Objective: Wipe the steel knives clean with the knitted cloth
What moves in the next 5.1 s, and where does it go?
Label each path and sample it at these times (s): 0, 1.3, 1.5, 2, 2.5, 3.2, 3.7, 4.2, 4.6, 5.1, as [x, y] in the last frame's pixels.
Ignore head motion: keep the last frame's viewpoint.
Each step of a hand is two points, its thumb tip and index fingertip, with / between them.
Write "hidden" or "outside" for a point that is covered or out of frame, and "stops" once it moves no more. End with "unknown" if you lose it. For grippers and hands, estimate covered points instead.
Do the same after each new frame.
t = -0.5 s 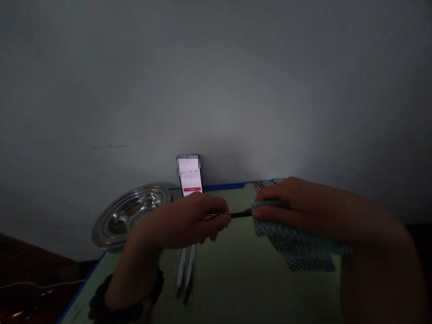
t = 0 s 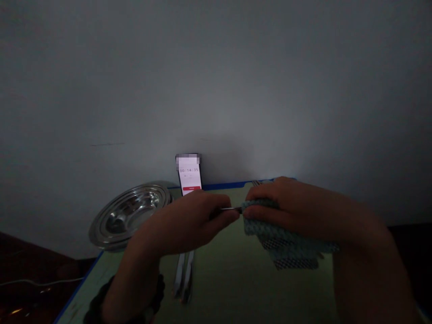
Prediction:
steel table knife: [238, 210] [225, 203] [220, 203] [223, 200] [229, 207] [231, 209] [228, 206] [225, 204] [233, 207] [230, 211]
blue-green knitted cloth: [283, 235] [243, 188] [239, 213] [252, 211] [270, 228] [262, 225] [262, 234] [250, 219] [271, 221] [267, 226]
left hand: [238, 214]/[224, 227] [218, 207]/[214, 219] [214, 204]/[210, 217] [217, 203]/[212, 214] [224, 209]/[210, 224] [228, 210]/[217, 223] [234, 213]/[229, 213] [228, 208]/[222, 210] [220, 210]/[214, 219] [214, 213]/[210, 228]
right hand: [242, 214]/[249, 219] [243, 176]/[234, 178] [237, 200]/[219, 195] [241, 196]/[234, 197] [237, 204]/[239, 212] [236, 225]/[239, 217] [236, 235]/[236, 210] [238, 215]/[241, 213] [250, 205]/[252, 211] [247, 214]/[255, 221]

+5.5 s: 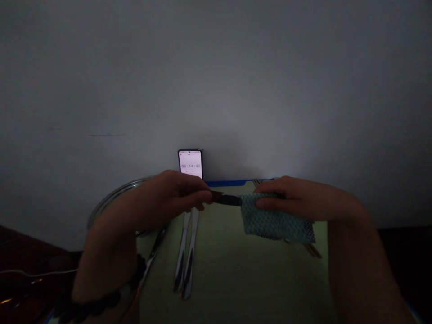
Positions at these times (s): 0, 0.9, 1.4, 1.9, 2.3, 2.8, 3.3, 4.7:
steel table knife: [239, 201] [243, 203] [234, 203] [237, 192] [239, 183] [214, 153] [197, 145] [219, 171]
blue-green knitted cloth: [275, 221] [285, 222] [271, 221] [261, 217] [279, 207] [249, 188] [239, 195] [247, 147]
left hand: [212, 196]/[210, 205] [211, 198]/[205, 204] [230, 205]/[223, 211] [231, 190]/[228, 195] [178, 167]/[178, 173] [177, 139]/[184, 138] [204, 145]/[209, 145] [223, 175]/[221, 185]
right hand: [255, 204]/[259, 211] [260, 206]/[262, 213] [249, 207]/[256, 214] [241, 203]/[243, 206] [261, 193]/[265, 201] [239, 170]/[251, 180] [231, 176]/[243, 185] [258, 147]/[255, 146]

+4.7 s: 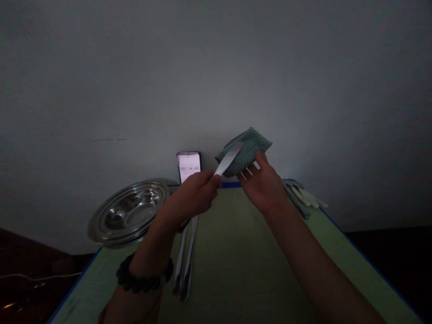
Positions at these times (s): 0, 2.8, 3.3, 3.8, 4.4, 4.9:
steel table knife: [217, 175] [235, 167] [239, 163] [233, 163] [234, 162] [242, 196]
blue-green knitted cloth: [245, 150] [226, 163] [222, 163] [217, 163] [222, 162] [276, 143]
left hand: [222, 179]/[220, 189] [233, 182]/[229, 197] [227, 181]/[225, 200] [227, 182]/[220, 205] [232, 173]/[223, 199] [239, 215]/[213, 238]
right hand: [256, 150]/[253, 149] [237, 162]/[230, 164] [233, 163]/[226, 172] [231, 162]/[224, 173] [233, 160]/[225, 167] [285, 144]/[283, 141]

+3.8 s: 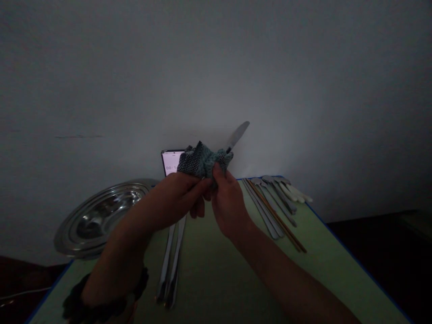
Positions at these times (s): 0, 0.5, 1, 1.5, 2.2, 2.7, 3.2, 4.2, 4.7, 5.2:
steel table knife: [219, 162] [220, 161] [228, 197] [214, 187] [238, 168] [245, 192] [251, 209] [260, 207] stops
blue-green knitted cloth: [205, 162] [210, 161] [264, 140] [249, 147] [194, 196] stops
left hand: [212, 183]/[204, 207] [217, 173]/[209, 200] [223, 218]/[195, 244] unknown
right hand: [216, 161]/[209, 173] [218, 159]/[210, 167] [272, 142]/[270, 139] [261, 146]/[253, 146] [241, 155]/[231, 155] [247, 181]/[244, 178] [271, 222]/[264, 210] [274, 222]/[264, 208] [272, 223]/[265, 207] [280, 221]/[266, 205]

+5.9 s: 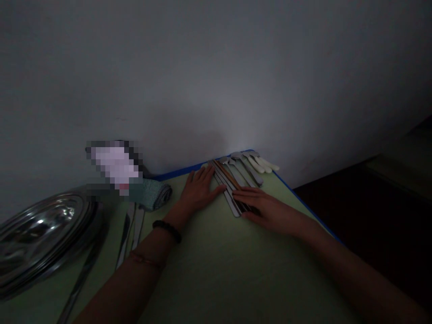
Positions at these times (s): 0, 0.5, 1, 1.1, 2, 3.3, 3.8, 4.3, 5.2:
steel table knife: [225, 190] [218, 197] stops
blue-green knitted cloth: [150, 194] [150, 194] [150, 194] [150, 194] [161, 207] [177, 196] [190, 212] [174, 226] [186, 211]
steel table knife: [136, 233] [136, 233] [136, 233] [136, 233] [136, 233] [137, 249] [163, 245] [168, 264] [163, 260]
left hand: [225, 187]/[215, 168] [208, 198]/[211, 187] [122, 269]/[127, 247] [131, 273]/[134, 246] [127, 289]/[140, 258] [139, 249]/[146, 238] [163, 243]/[166, 237] [169, 247]/[173, 251] [160, 255]/[173, 249]
right hand: [242, 214]/[230, 196] [233, 216]/[222, 201] [175, 250]/[153, 228] [162, 239]/[141, 214] [158, 213]/[159, 209] [186, 191]/[190, 187] [199, 205]/[201, 202] [183, 209]/[181, 216] [183, 215]/[186, 210]

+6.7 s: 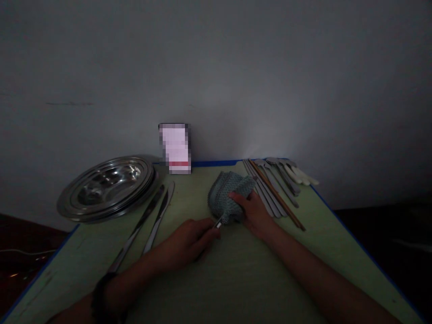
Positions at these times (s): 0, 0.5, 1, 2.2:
blue-green knitted cloth: [229, 195] [236, 184] [229, 189] [228, 198]
steel table knife: [220, 222] [214, 208] [216, 211] [219, 229]
left hand: [220, 231]/[211, 246] [213, 217]/[214, 230] [215, 221]/[214, 234] [222, 236]/[217, 248]
right hand: [231, 193]/[232, 185] [247, 183]/[245, 183] [240, 188]/[239, 188] [239, 192]/[234, 194]

